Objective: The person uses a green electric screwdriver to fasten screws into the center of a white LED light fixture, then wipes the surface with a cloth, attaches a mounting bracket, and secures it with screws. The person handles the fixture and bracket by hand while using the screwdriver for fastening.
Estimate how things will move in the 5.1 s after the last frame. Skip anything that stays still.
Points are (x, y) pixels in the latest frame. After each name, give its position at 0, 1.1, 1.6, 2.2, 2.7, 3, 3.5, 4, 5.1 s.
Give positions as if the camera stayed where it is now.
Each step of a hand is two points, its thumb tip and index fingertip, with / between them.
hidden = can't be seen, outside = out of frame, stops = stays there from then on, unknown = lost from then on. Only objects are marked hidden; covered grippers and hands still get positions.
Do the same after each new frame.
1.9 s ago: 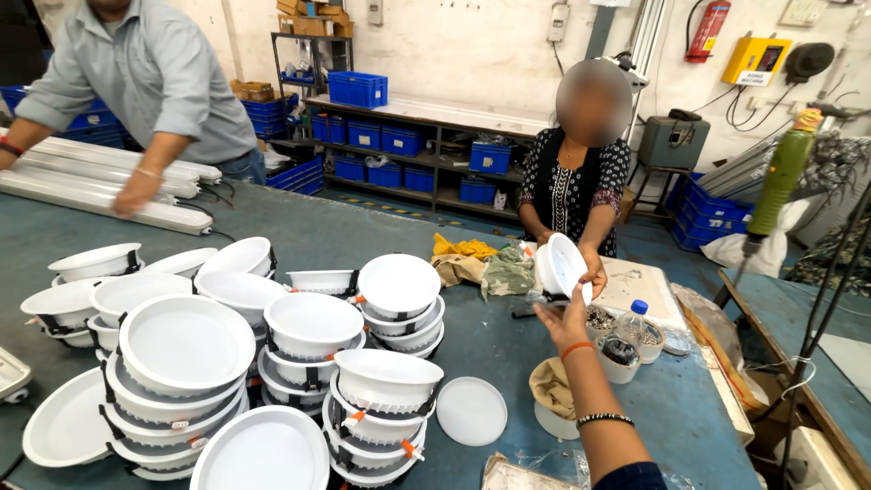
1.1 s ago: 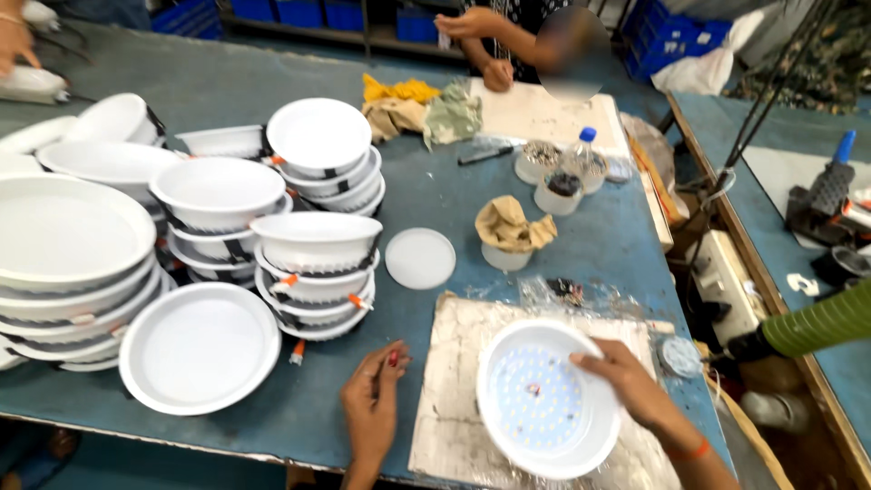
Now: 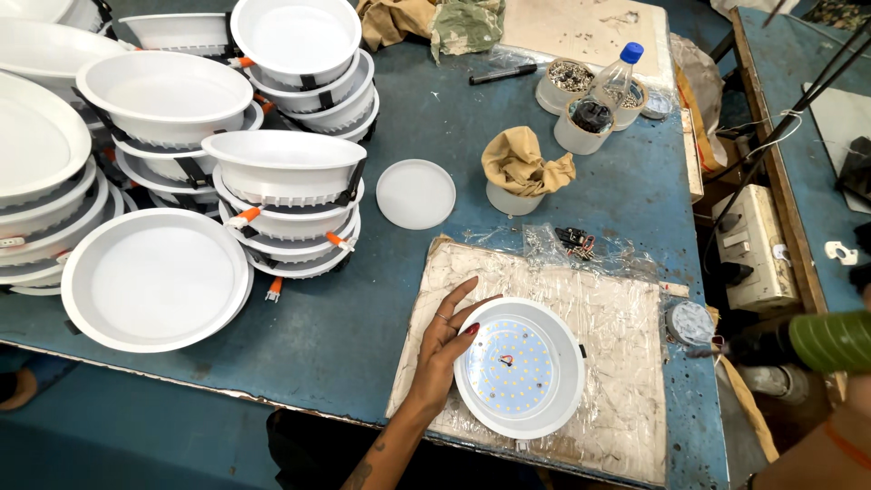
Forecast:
green electric screwdriver: (817, 340) (730, 372) (717, 377) (722, 382) (685, 376) (696, 379) (764, 400) (742, 345) (627, 293)
left hand: (475, 336)/(475, 281) (523, 415)/(521, 357) (522, 415)/(523, 356) (522, 414)/(523, 357) (520, 412)/(522, 355) (519, 388)/(530, 368) (533, 382)/(535, 380) (480, 289)/(484, 267) (515, 362)/(517, 329)

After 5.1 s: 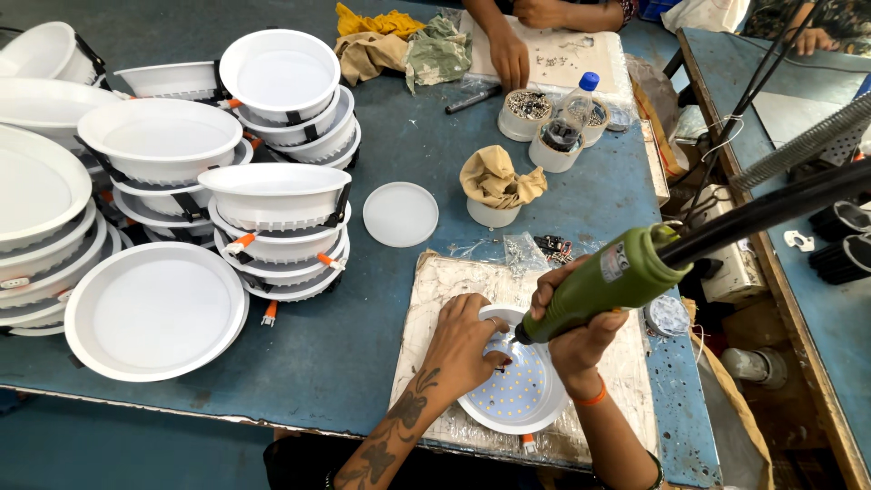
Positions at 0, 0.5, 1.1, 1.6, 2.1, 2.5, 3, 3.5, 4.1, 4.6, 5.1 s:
green electric screwdriver: (599, 286) (643, 293) (711, 284) (657, 287) (612, 279) (608, 267) (607, 266) (691, 311) (718, 380) (704, 370) (696, 378)
left hand: (505, 364)/(505, 332) (509, 355)/(510, 340) (472, 301)/(470, 281) (470, 326)/(473, 316) (464, 333)/(474, 310) (464, 333)/(476, 311) (465, 332)/(474, 313) (464, 331)/(474, 312) (469, 338)/(478, 316) (469, 333)/(476, 313) (472, 331)/(480, 311)
right hand: (618, 326)/(571, 271) (666, 340)/(606, 271) (749, 332)/(659, 258) (686, 315)/(613, 280) (633, 299)/(576, 267) (636, 285)/(566, 265) (641, 286)/(563, 263) (741, 345)/(646, 294) (772, 412)/(662, 355) (745, 415)/(652, 345) (741, 425)/(645, 355)

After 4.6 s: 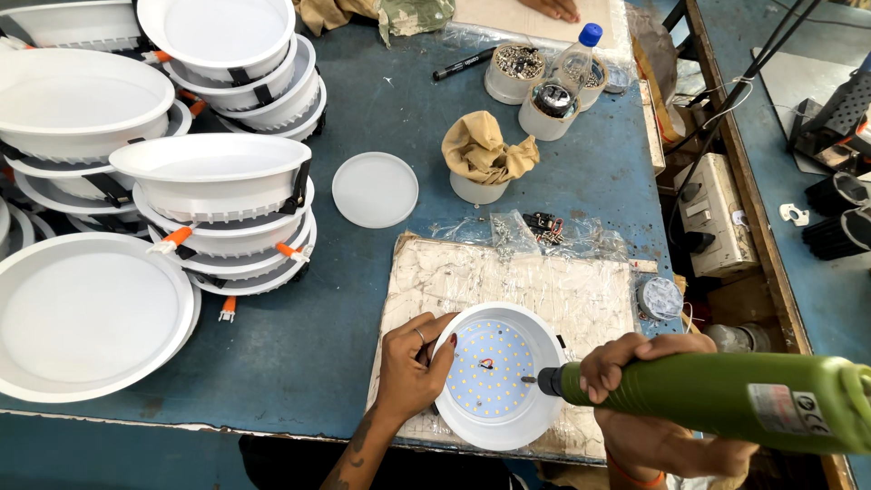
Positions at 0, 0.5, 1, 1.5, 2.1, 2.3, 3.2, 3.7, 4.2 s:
green electric screwdriver: (714, 395) (700, 395) (709, 384) (624, 334) (589, 321) (582, 319) stops
right hand: (764, 456)/(655, 358) (748, 453)/(644, 364) (768, 443)/(660, 357) (660, 398)/(563, 309) (635, 368)/(541, 293) (625, 366)/(532, 294) (597, 358)/(533, 291) (603, 362)/(536, 296) (592, 356)/(529, 294)

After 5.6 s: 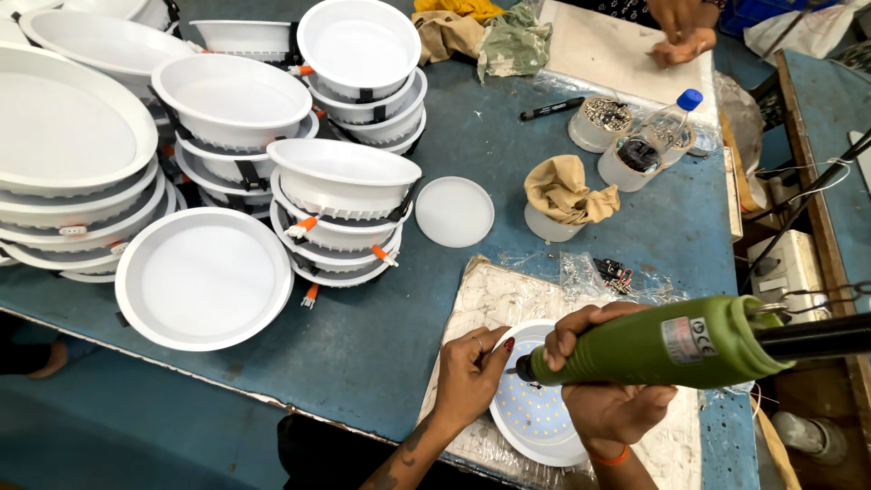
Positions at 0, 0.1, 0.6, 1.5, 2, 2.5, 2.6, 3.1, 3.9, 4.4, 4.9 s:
green electric screwdriver: (653, 346) (655, 349) (654, 355) (849, 458) (853, 425) (819, 406) (819, 403) outside stops
left hand: (507, 345)/(512, 328) (507, 344)/(512, 328) (507, 345)/(513, 332) (491, 324)/(498, 314) (569, 291)/(571, 275) (566, 293)/(579, 286) (563, 293)/(577, 288) (564, 297)/(574, 292) (560, 289)/(569, 287) stops
right hand: (672, 396)/(598, 318) (679, 395)/(603, 317) (680, 406)/(602, 321) outside/(819, 420) (860, 466)/(768, 379) (824, 445)/(749, 364) (834, 449)/(750, 365) outside/(856, 297) (707, 154)/(700, 149) (657, 150)/(663, 147) (698, 133)/(699, 130)

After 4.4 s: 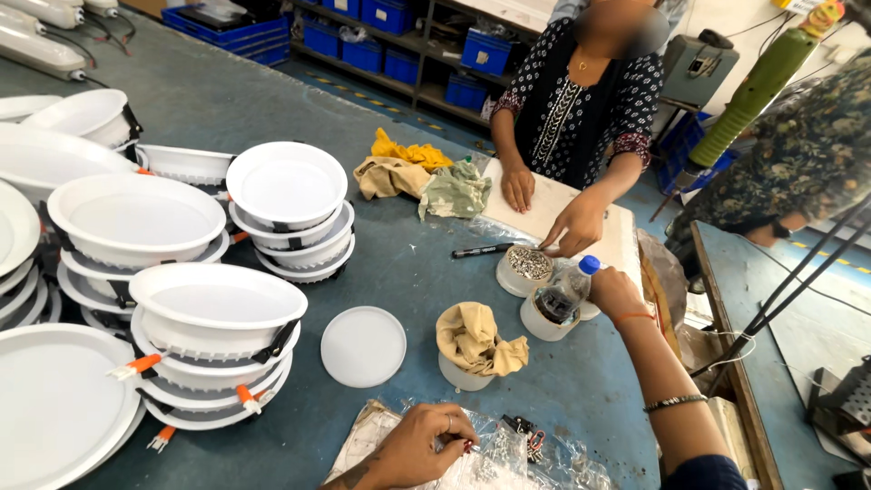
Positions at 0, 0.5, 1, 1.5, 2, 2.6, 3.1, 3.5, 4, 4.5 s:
left hand: (460, 443)/(472, 443) (458, 442)/(472, 442) (456, 431)/(471, 430) outside/(402, 472) (377, 483)/(391, 469) (449, 477)/(449, 464) (433, 441)/(432, 434) outside outside outside
right hand: (589, 289)/(595, 287) (615, 282)/(617, 278) outside outside (473, 485)/(454, 461) outside outside outside outside outside

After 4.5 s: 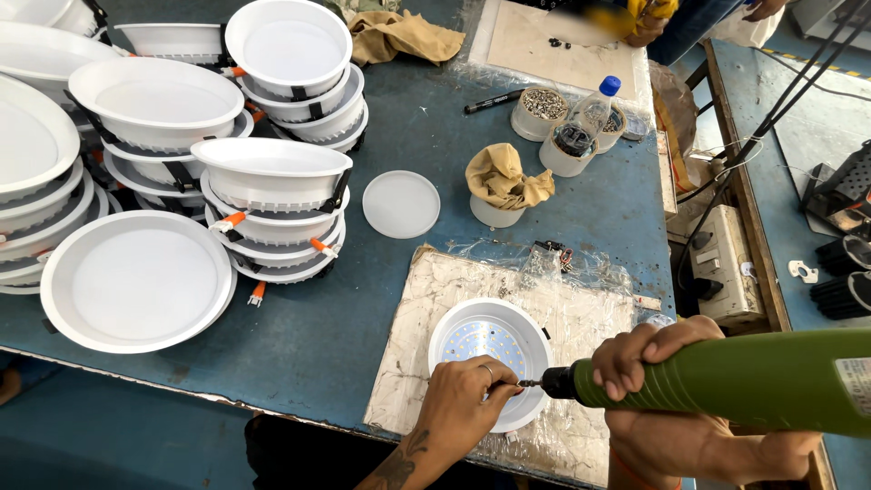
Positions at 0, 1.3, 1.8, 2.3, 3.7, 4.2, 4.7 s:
green electric screwdriver: (721, 378) (662, 346) (606, 368) (635, 354) (655, 354) (657, 374) (652, 365)
left hand: (515, 387)/(513, 386) (487, 422)/(495, 407) (494, 415)/(500, 403) (460, 350)/(452, 313) (457, 350)/(460, 309) stops
right hand: (807, 455)/(654, 378) (690, 387)/(592, 341) (635, 374)/(544, 326) (650, 381)/(562, 338) (695, 417)/(594, 354) (692, 438)/(603, 361) (658, 396)/(600, 358)

